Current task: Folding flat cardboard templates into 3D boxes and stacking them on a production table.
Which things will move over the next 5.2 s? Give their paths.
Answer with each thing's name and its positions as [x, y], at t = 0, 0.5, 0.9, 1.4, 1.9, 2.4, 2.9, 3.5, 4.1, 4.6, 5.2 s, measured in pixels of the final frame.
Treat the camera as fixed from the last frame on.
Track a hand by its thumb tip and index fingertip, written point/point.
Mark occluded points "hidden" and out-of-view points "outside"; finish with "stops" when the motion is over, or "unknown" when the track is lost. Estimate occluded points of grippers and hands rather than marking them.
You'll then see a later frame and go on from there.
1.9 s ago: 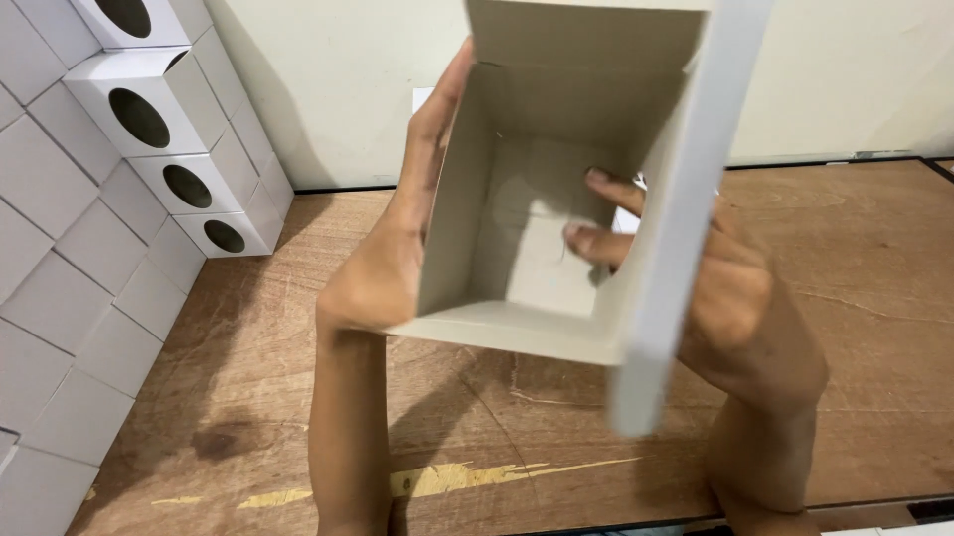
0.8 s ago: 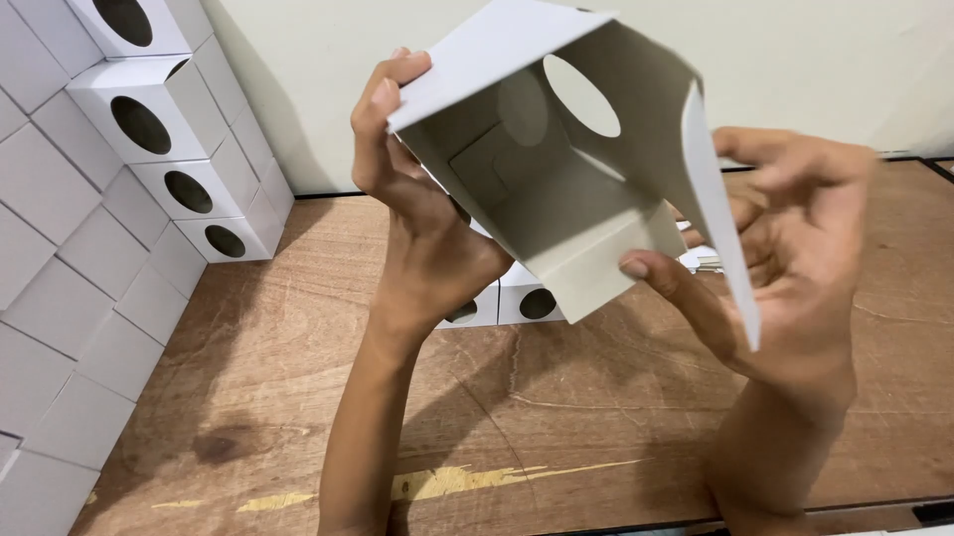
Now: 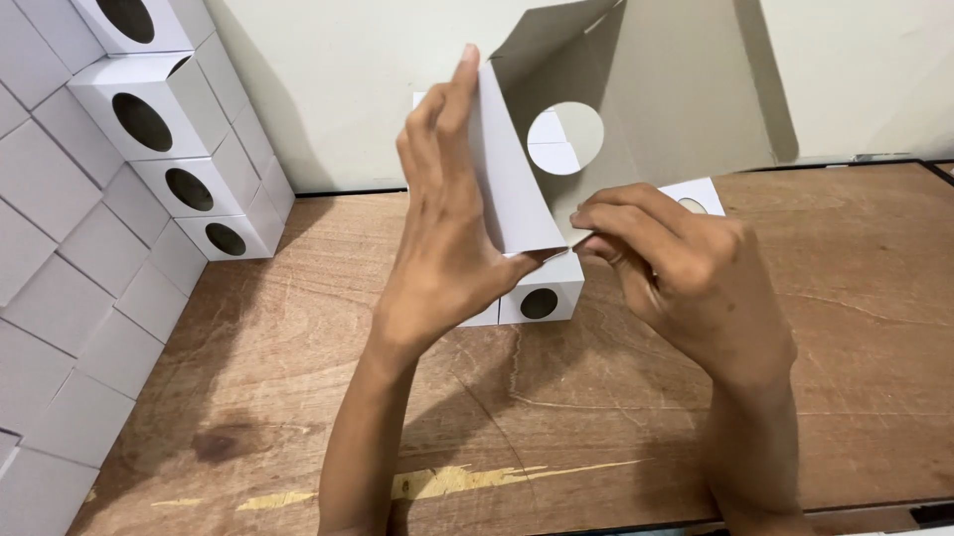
white cardboard box with oval window: [544, 149] [542, 161] [548, 168] [526, 164] [543, 150] [531, 153] [525, 137] [503, 130] [503, 107] [521, 74] [542, 73]
left hand: [581, 240]/[461, 64] [574, 254]/[508, 73] [572, 266]/[521, 86] [570, 247]/[519, 93] [571, 191]/[441, 46] [579, 191]/[500, 109] [567, 179]/[479, 98] [547, 163]/[455, 89] [544, 132]/[455, 69] [546, 111]/[479, 52] [480, 93]/[464, 27]
right hand: [582, 242]/[586, 216] [585, 254]/[594, 225] [593, 250]/[596, 239] [586, 231]/[588, 214] [622, 187]/[629, 189] [630, 189]/[626, 165] [611, 183]/[615, 173] [600, 185]/[603, 178] [599, 168]/[600, 156] [609, 139]/[607, 111] [631, 136]/[606, 135]

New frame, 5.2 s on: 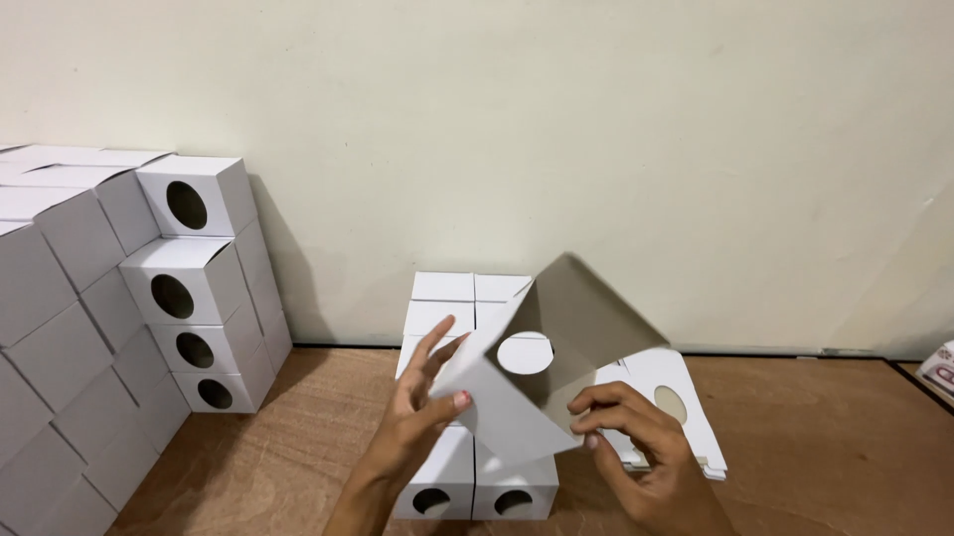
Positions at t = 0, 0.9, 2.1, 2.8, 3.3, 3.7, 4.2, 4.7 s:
white cardboard box with oval window: [514, 375] [518, 348] [551, 451] [556, 470] [561, 417] [574, 429] [566, 430] [562, 429]
left hand: [467, 401]/[452, 320] [534, 408]/[466, 347] [555, 485]/[501, 418] [575, 512]/[560, 482] [567, 465]/[595, 443] [582, 479]/[610, 463] [574, 476]/[609, 460] [570, 476]/[600, 455]
right hand: [590, 435]/[570, 434] [567, 411]/[567, 365] [597, 461]/[604, 448] [593, 500]/[592, 488] [637, 450]/[628, 425] [632, 427]/[631, 417] [629, 430]/[626, 414] [626, 437]/[626, 423]

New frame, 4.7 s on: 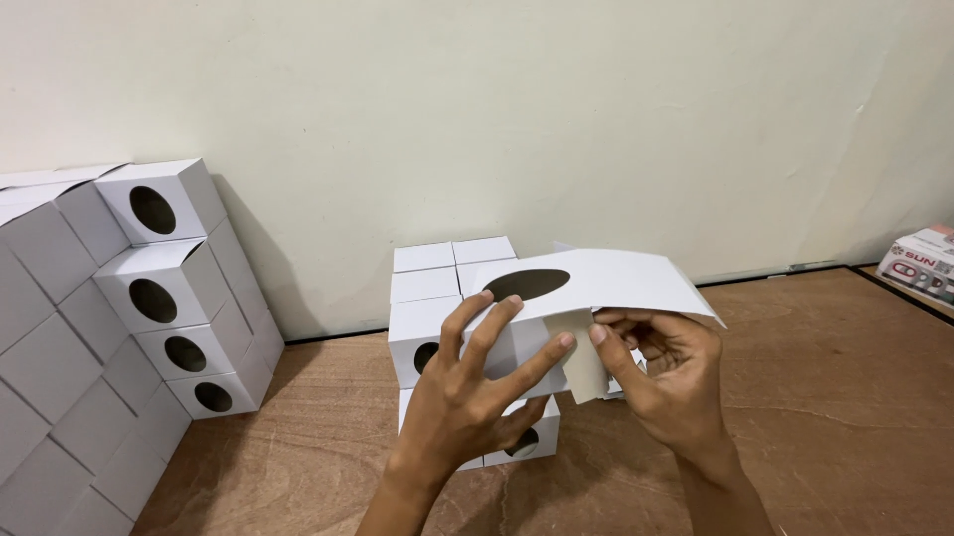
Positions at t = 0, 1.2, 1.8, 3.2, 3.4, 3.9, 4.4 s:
white cardboard box with oval window: [534, 328] [506, 319] [496, 316] [495, 380] [512, 388] [538, 397] [545, 390]
left hand: [544, 378]/[567, 339] [523, 376]/[536, 336] [506, 370]/[518, 331] [468, 442]/[486, 336] [484, 454]/[506, 354] [516, 475]/[461, 288] [513, 456]/[489, 278]
right hand: [595, 332]/[595, 321] [585, 358]/[579, 345] [574, 363]/[571, 346] [579, 353]/[604, 293] [570, 353]/[607, 291] [594, 332]/[608, 315] [599, 391]/[591, 378]

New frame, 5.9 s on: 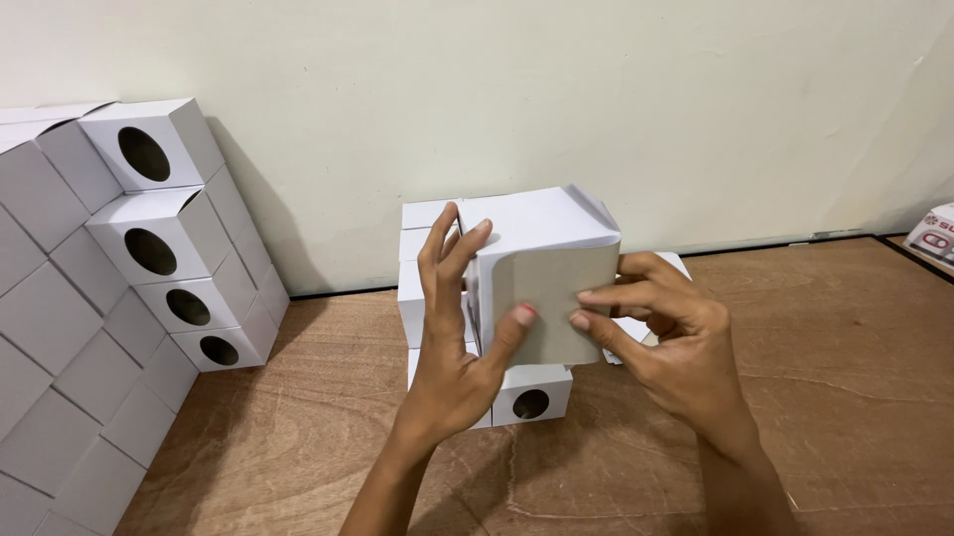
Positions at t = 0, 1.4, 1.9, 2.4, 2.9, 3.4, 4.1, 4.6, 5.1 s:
white cardboard box with oval window: [541, 272] [546, 285] [551, 284] [545, 286] [541, 283] [518, 277] [523, 276] [507, 268] [532, 278]
left hand: [534, 313]/[485, 224] [500, 294]/[494, 233] [515, 299]/[505, 249] [502, 289]/[494, 234] [495, 287]/[480, 219] [476, 282]/[453, 213] [479, 282]/[455, 213] [473, 284]/[432, 210] [512, 294]/[459, 212]
right hand: [578, 322]/[583, 297] [628, 287]/[617, 269] [634, 276]/[629, 273] [618, 279]/[623, 262] [606, 283]/[611, 267] [590, 290]/[592, 269] [586, 300]/[591, 286] [581, 310]/[579, 296] [597, 292]/[598, 287]

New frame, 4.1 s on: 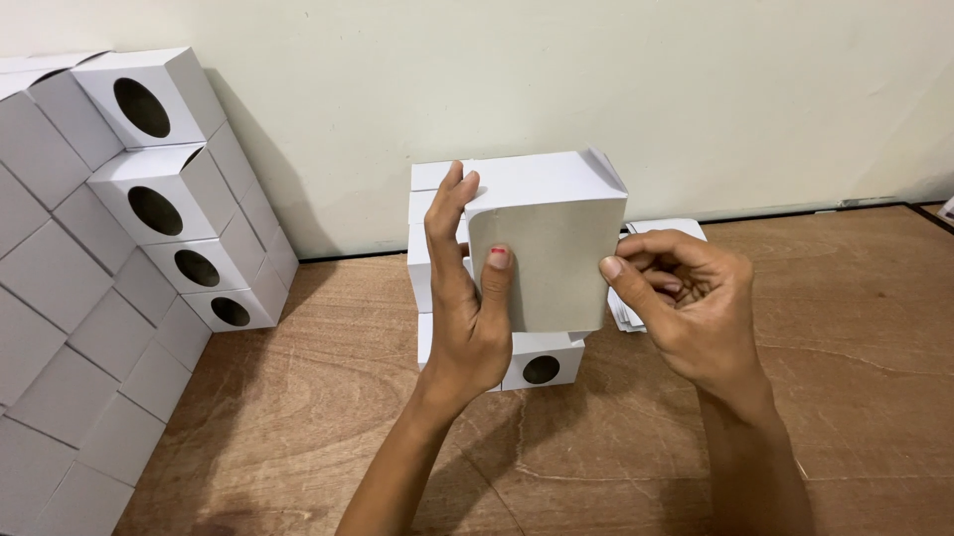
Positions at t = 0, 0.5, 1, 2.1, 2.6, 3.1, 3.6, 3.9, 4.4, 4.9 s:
white cardboard box with oval window: [540, 241] [523, 232] [549, 243] [522, 239] [498, 227] [512, 232] [494, 226] [500, 228] [539, 292] [558, 306]
left hand: [492, 247]/[467, 171] [487, 248]/[442, 167] [528, 260]/[472, 170] [490, 251]/[445, 178] [466, 243]/[411, 174] [480, 247]/[430, 177] [461, 239]/[413, 173] [465, 243]/[414, 179] [500, 237]/[511, 194] [470, 220]/[523, 253]
right hand: [606, 268]/[611, 254] [600, 278]/[598, 263] [618, 260]/[619, 254] [605, 286]/[603, 267] [591, 287]/[589, 266] [600, 278]/[599, 266] [588, 296]/[588, 253] [595, 289]/[591, 254] [628, 265]/[654, 181] [655, 251]/[679, 189]

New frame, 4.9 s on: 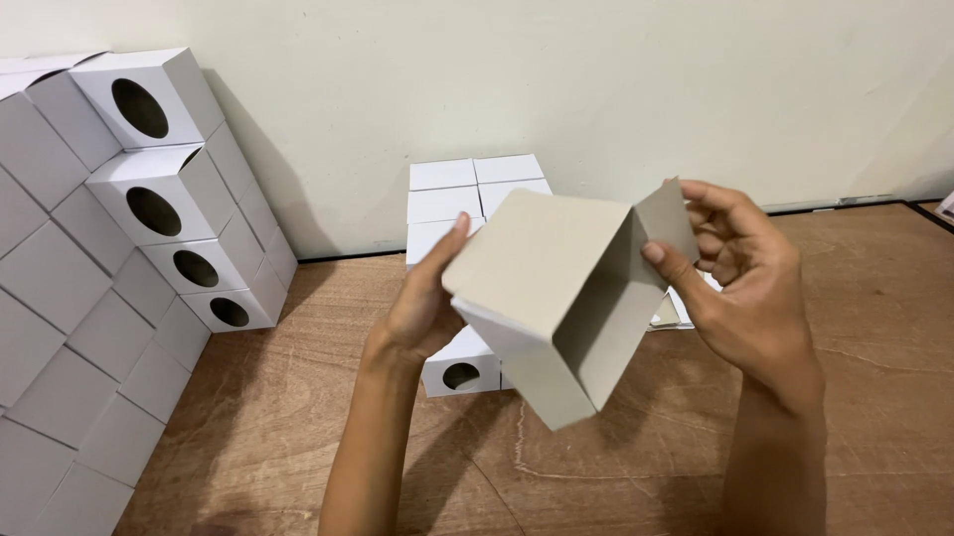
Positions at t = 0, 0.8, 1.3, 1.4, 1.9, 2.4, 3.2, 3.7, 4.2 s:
white cardboard box with oval window: [555, 305] [580, 320] [565, 323] [563, 324] [574, 335] [567, 335] [558, 327] [534, 264] [555, 268]
left hand: [467, 219]/[520, 252] [536, 385]/[542, 364] [528, 362]/[530, 343] [527, 358]/[529, 333] [474, 355]/[475, 324] [465, 354]/[462, 309] [548, 320]/[521, 211] [503, 306]/[552, 302] [509, 275]/[592, 288]
right hand: [651, 250]/[675, 187] [636, 249]/[640, 225] [626, 246]/[643, 202] [626, 247]/[640, 208] [622, 276]/[615, 238] [626, 271]/[644, 237] [594, 278]/[602, 255] [568, 380]/[570, 319] [589, 308]/[584, 284]

